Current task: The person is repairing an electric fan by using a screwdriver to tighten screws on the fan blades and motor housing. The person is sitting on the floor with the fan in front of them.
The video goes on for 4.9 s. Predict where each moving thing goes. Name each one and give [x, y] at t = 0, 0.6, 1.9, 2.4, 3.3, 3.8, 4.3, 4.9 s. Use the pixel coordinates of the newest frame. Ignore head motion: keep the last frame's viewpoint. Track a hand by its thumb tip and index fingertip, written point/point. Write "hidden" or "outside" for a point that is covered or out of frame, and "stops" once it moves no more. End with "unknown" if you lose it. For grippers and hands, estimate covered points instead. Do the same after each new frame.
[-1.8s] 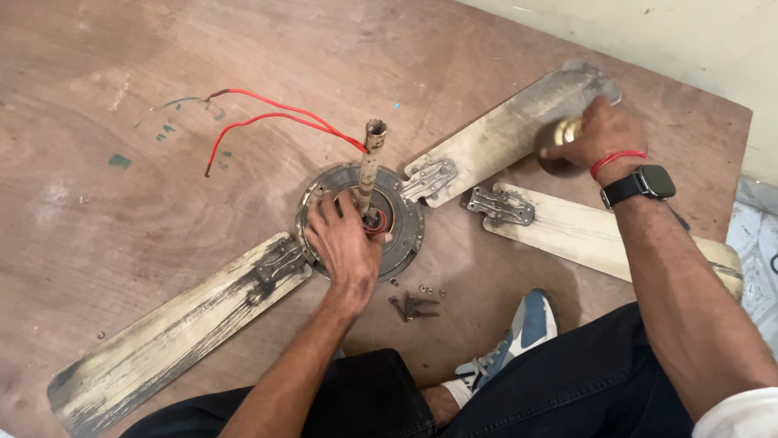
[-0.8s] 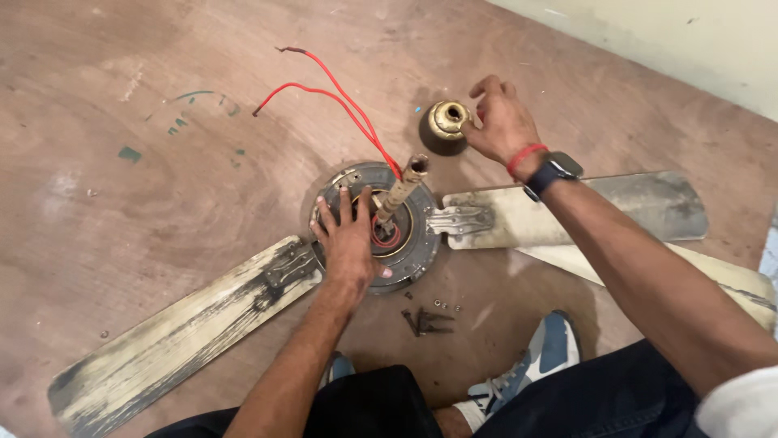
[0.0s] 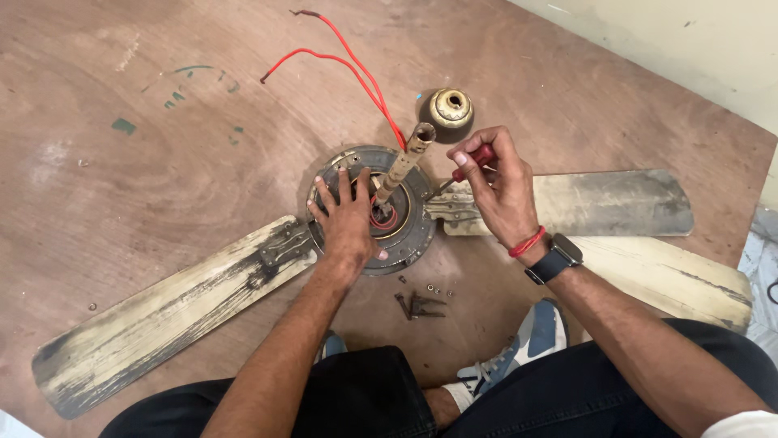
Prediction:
red-handled screwdriver: [463, 170] [455, 173] [453, 172] [450, 178] [453, 174] [451, 179] [442, 168] [453, 171]
right hand: [459, 154]/[470, 149] [447, 158]/[460, 153] [454, 167]/[455, 161] [475, 131]/[466, 170] [493, 120]/[476, 157] [486, 121]/[480, 165] [438, 146]/[442, 143] [455, 164]/[470, 144]

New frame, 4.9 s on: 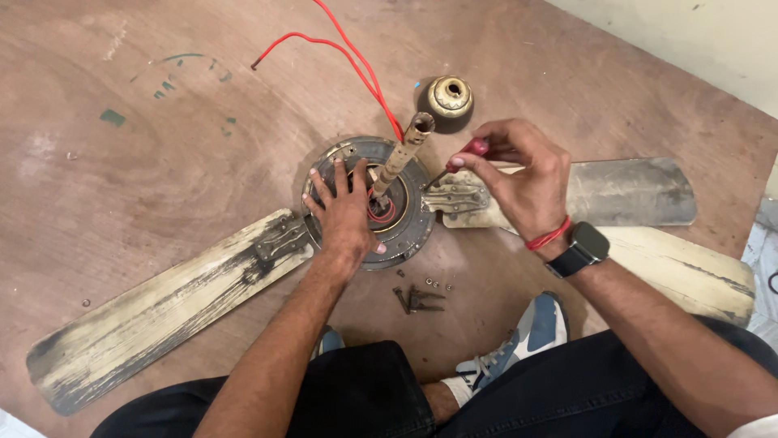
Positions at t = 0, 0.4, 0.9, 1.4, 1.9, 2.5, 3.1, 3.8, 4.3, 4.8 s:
right hand: [459, 155]/[475, 134] [448, 167]/[450, 145] [460, 154]/[463, 126] [457, 153]/[459, 132] [459, 148]/[458, 128] [463, 145]/[463, 125] [465, 150]/[468, 128] [463, 153]/[464, 131] [470, 153]/[466, 129] [473, 145]/[472, 123]

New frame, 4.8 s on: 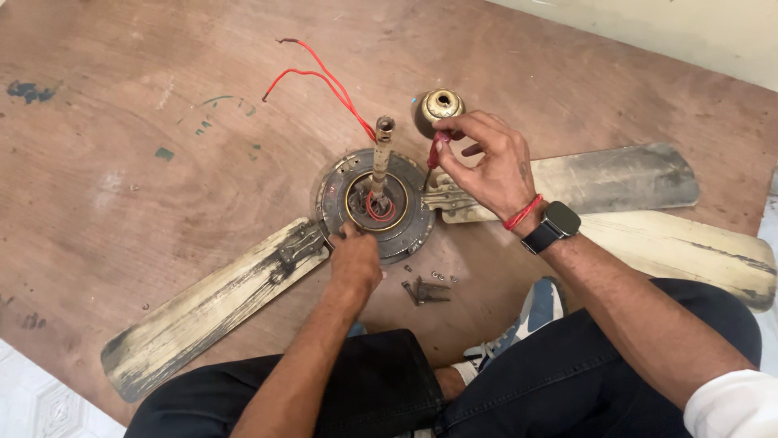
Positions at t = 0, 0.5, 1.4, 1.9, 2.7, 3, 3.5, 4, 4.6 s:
left hand: [381, 274]/[364, 247] [383, 261]/[371, 242] [368, 255]/[365, 240] [366, 254]/[360, 238] [375, 257]/[341, 186] stops

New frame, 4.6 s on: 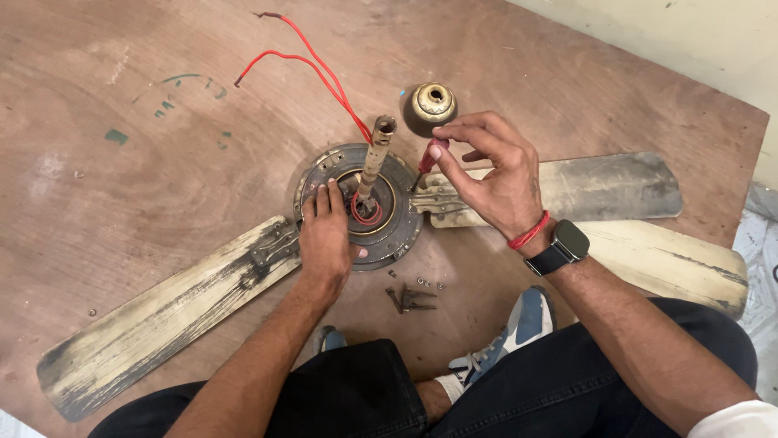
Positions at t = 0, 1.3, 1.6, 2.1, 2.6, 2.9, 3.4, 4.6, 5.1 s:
left hand: [362, 258]/[330, 181] [361, 256]/[328, 179] [358, 256]/[325, 179] [353, 252]/[319, 174] stops

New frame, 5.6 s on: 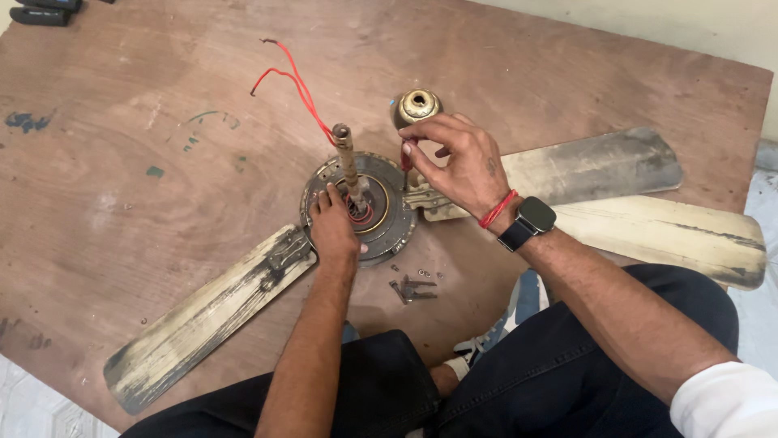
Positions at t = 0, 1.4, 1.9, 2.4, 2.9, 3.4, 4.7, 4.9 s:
red-handled screwdriver: [406, 163] [435, 159] [436, 160] [425, 157] [394, 165] [386, 167] [402, 154] [401, 156]
ceiling fan motor with downrod, red wires and attached blade: [359, 207] [360, 205] [364, 207] [367, 205] [371, 203] [377, 205] [381, 200] [383, 198]
left hand: [363, 250]/[325, 184] [364, 248]/[326, 183] [369, 250]/[331, 183] [371, 250]/[336, 182] [378, 244]/[344, 176] [374, 240]/[346, 177] [391, 244]/[351, 181] [393, 242]/[354, 181]
right hand: [408, 147]/[403, 134] [440, 140]/[437, 128] [438, 139]/[433, 126] [428, 133]/[424, 122] [393, 148]/[392, 136] [393, 152]/[386, 139] [419, 140]/[414, 125] [418, 147]/[412, 134]

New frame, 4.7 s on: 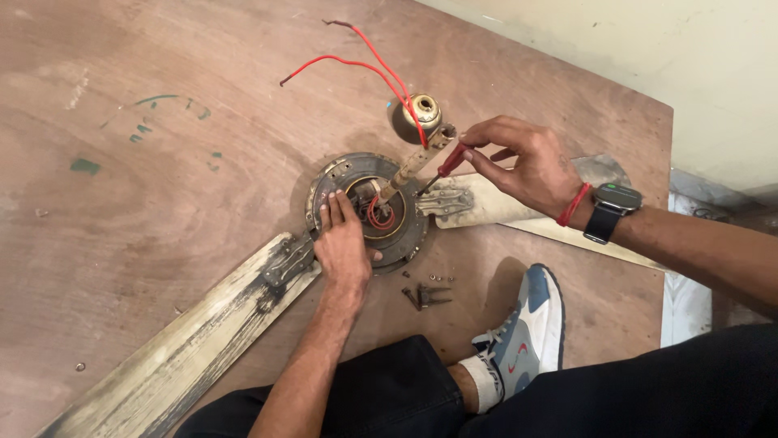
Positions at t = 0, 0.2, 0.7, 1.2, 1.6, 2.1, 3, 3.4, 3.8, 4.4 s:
red-handled screwdriver: [446, 167] [446, 169] [448, 170] [448, 169] [441, 175] [445, 172] [444, 178] [433, 182] [437, 178] [447, 158]
left hand: [377, 259]/[335, 192] [378, 258]/[338, 192] [367, 247]/[338, 192] [366, 242]/[339, 187] [363, 239]/[337, 186] [367, 242]/[339, 185] [375, 255]/[336, 191] [362, 243]/[331, 194] [347, 224]/[322, 188] [360, 262]/[323, 191]
right hand: [468, 154]/[462, 139] [469, 161]/[461, 148] [473, 159]/[468, 146] [472, 160]/[469, 146] [461, 171]/[460, 158] [464, 168]/[464, 155] [458, 171]/[457, 159] [439, 168]/[437, 157] [441, 170]/[445, 151] [457, 149]/[459, 129]

